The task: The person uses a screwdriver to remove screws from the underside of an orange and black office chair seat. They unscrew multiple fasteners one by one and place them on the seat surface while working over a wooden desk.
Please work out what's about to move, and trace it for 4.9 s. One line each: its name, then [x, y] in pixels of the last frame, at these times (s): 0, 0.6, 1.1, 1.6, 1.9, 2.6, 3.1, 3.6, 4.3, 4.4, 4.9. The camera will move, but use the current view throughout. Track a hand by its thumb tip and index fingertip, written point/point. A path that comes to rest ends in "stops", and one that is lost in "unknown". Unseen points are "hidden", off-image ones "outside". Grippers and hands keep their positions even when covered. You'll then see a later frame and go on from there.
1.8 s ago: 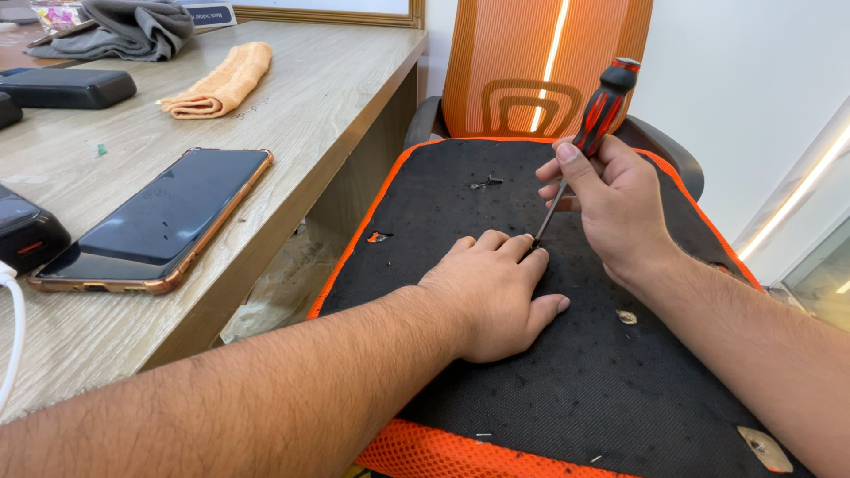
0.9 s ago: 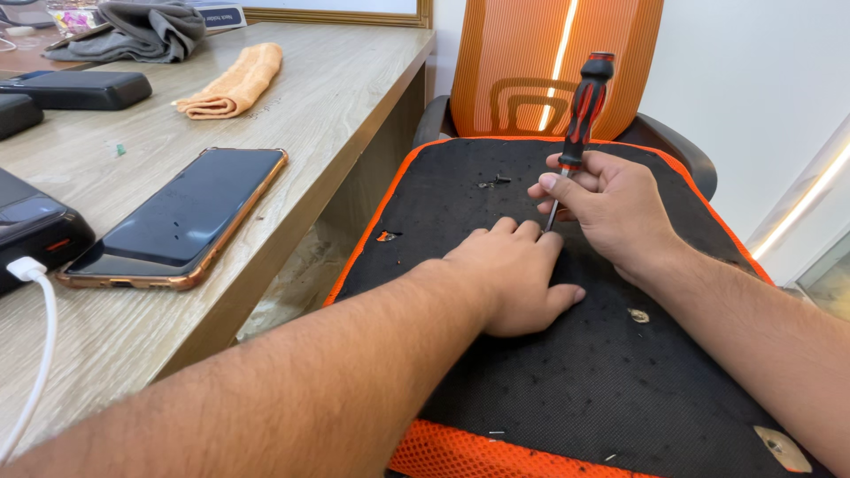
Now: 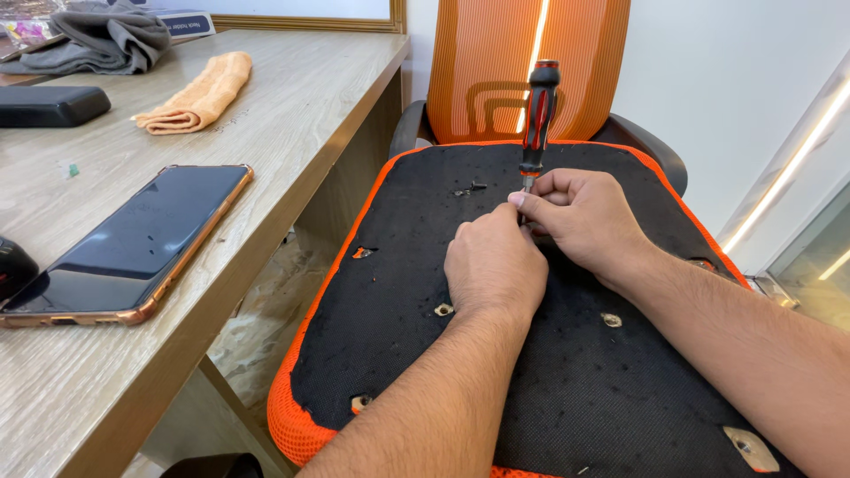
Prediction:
left hand: [529, 227]/[518, 226] [525, 225]/[518, 229] [526, 225]/[523, 230] [525, 239]/[517, 244] [524, 236]/[516, 231] [529, 242]/[522, 228] [526, 235]/[513, 238] [522, 243]/[515, 232] [525, 235]/[517, 240] stops
right hand: [516, 195]/[519, 207] [518, 200]/[517, 216] [518, 195]/[523, 211] [513, 198]/[520, 206] [515, 197]/[524, 211] [519, 199]/[516, 208] [524, 198]/[526, 212] [519, 192]/[502, 204] [514, 198]/[497, 208] [514, 200]/[509, 211] [517, 197]/[508, 206]

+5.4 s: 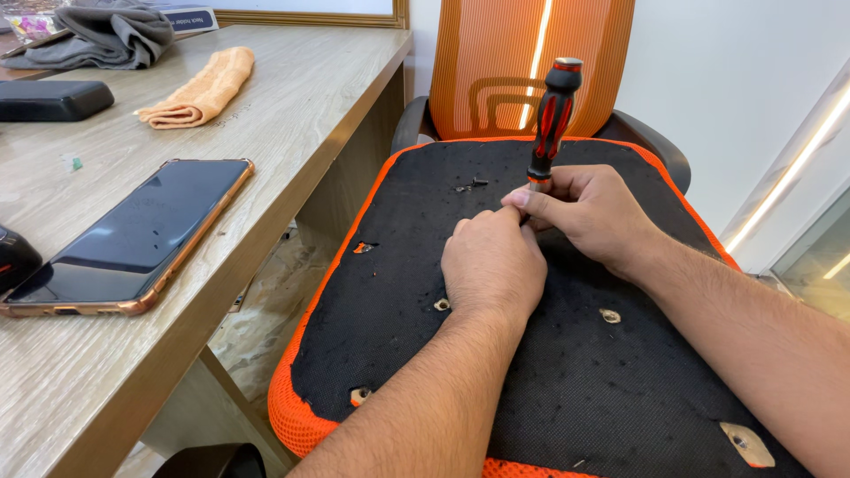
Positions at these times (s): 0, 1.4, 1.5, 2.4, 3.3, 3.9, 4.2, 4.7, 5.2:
left hand: [528, 224]/[518, 229] [524, 234]/[512, 232] [521, 236]/[512, 235] [521, 235]/[512, 234] [526, 236]/[512, 232] [526, 242]/[512, 231] [524, 242]/[510, 230] [525, 230]/[512, 226] [525, 230]/[515, 217]
right hand: [518, 195]/[514, 205] [521, 189]/[518, 201] [521, 195]/[530, 209] [520, 193]/[530, 211] [520, 189]/[523, 209] [520, 195]/[527, 211] [538, 165]/[517, 168] [533, 171]/[522, 168] [529, 173]/[519, 168]

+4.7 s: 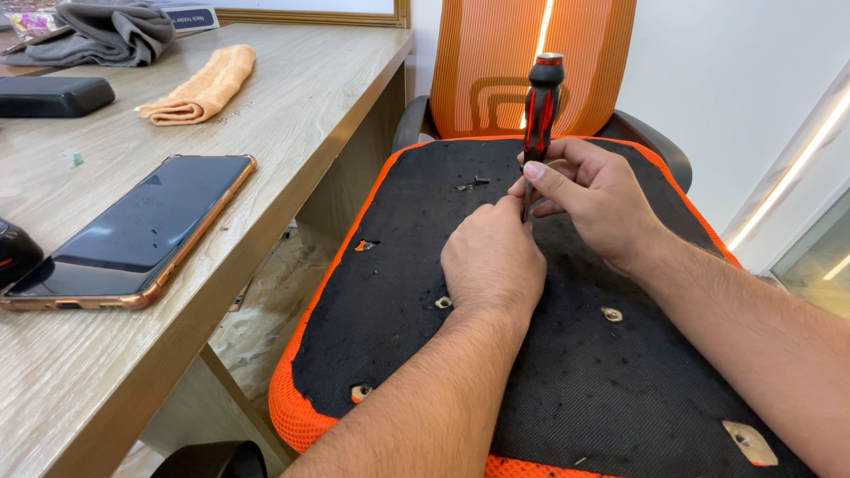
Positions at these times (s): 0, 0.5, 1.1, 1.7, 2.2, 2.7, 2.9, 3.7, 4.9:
left hand: [526, 228]/[514, 224] [527, 227]/[516, 214] [529, 227]/[520, 210] [532, 223]/[522, 193] [531, 222]/[522, 202] [525, 224]/[518, 217] stops

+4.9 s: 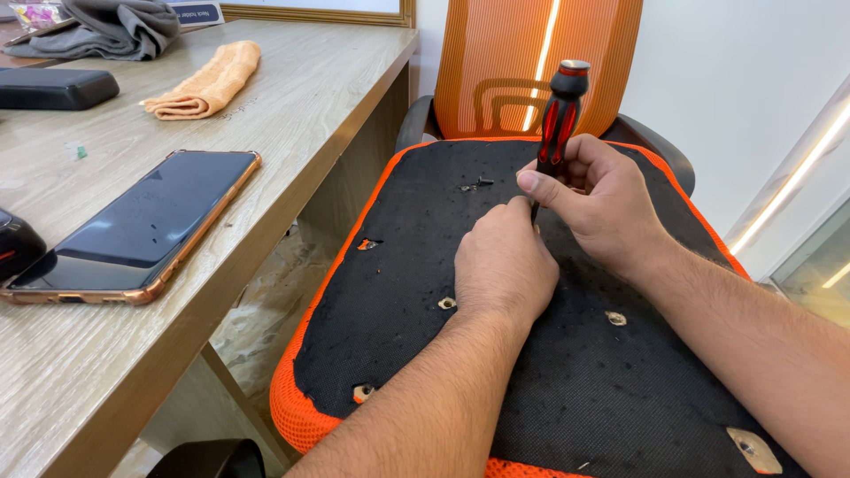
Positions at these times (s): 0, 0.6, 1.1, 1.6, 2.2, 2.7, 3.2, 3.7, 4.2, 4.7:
red and black screwdriver: [550, 157] [541, 153] [532, 157] [541, 158] [542, 161] [553, 151] [581, 158] [683, 159] [728, 135] [787, 124]
left hand: [537, 231]/[527, 225] [535, 228]/[526, 217] [535, 231]/[522, 224] [536, 233]/[527, 224] [534, 234]/[529, 234] [536, 230]/[532, 231] [534, 236]/[533, 231] [558, 249]/[544, 236] [576, 266]/[553, 245] [558, 259]/[551, 249]
right hand: [529, 177]/[537, 167] [544, 168]/[523, 163] [538, 176]/[526, 160] [531, 180]/[526, 172] [523, 189]/[528, 178] [544, 165]/[537, 156] [608, 125]/[626, 88] [757, 104]/[722, 95] [816, 93]/[755, 92] [831, 97]/[799, 95]

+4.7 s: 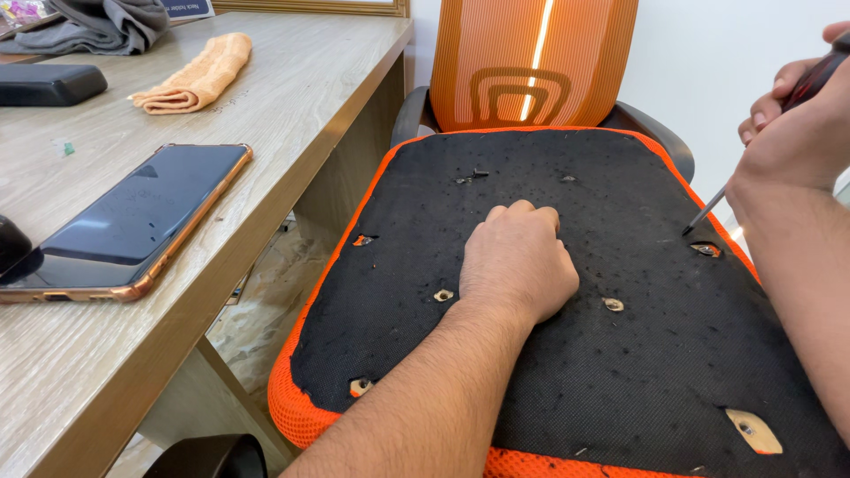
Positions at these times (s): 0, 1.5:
red and black screwdriver: [786, 106] [741, 128]
right hand: [832, 77]/[798, 76] [810, 44]/[770, 63]

